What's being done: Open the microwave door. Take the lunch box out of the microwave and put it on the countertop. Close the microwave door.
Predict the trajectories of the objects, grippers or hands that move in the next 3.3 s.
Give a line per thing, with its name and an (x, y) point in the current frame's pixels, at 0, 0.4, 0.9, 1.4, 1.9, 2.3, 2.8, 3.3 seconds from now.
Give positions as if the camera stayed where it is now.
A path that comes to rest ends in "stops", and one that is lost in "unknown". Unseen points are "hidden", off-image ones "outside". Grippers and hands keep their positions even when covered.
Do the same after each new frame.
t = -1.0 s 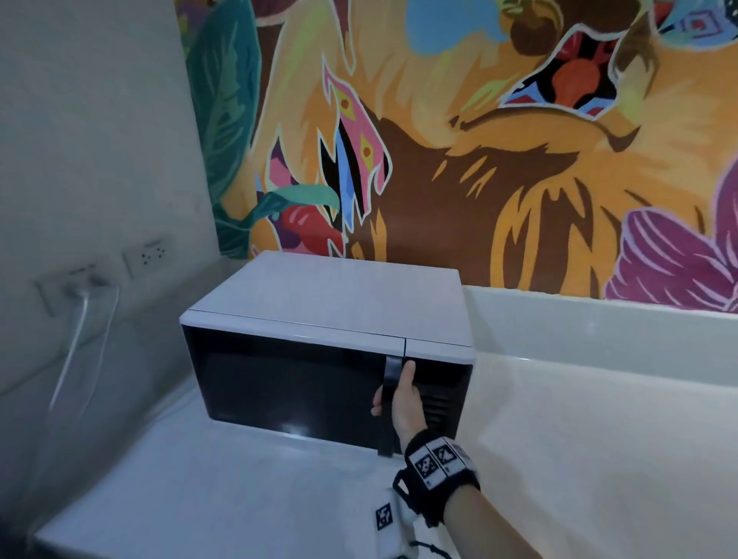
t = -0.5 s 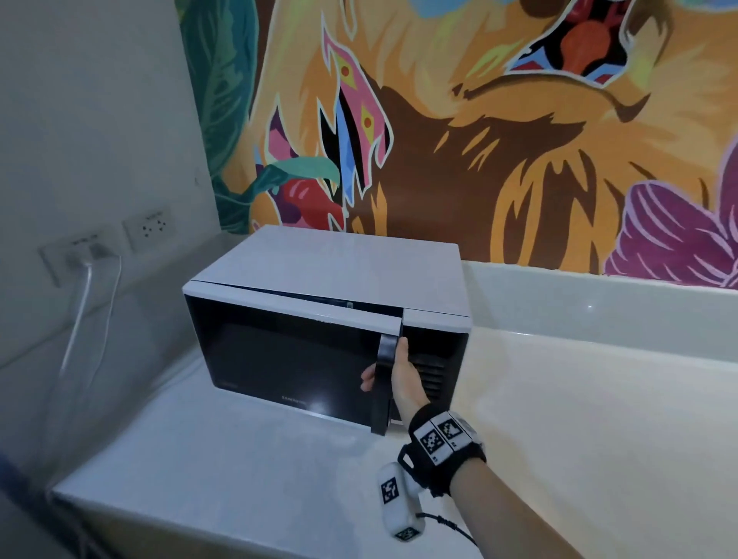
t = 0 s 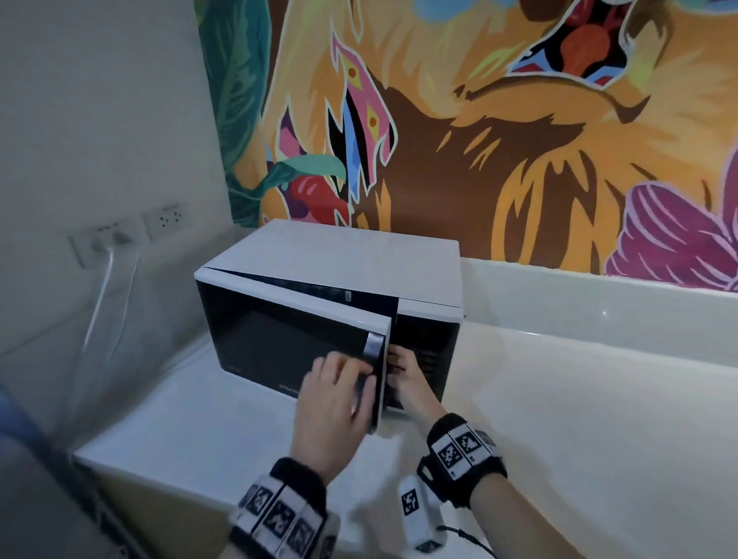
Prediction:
black microwave door with white trim: hidden (243, 363) (122, 408) (155, 371) stops
lidded plastic lunch box: hidden (320, 324) (320, 324) (319, 322) (316, 326) (321, 349) (516, 455) (527, 450)

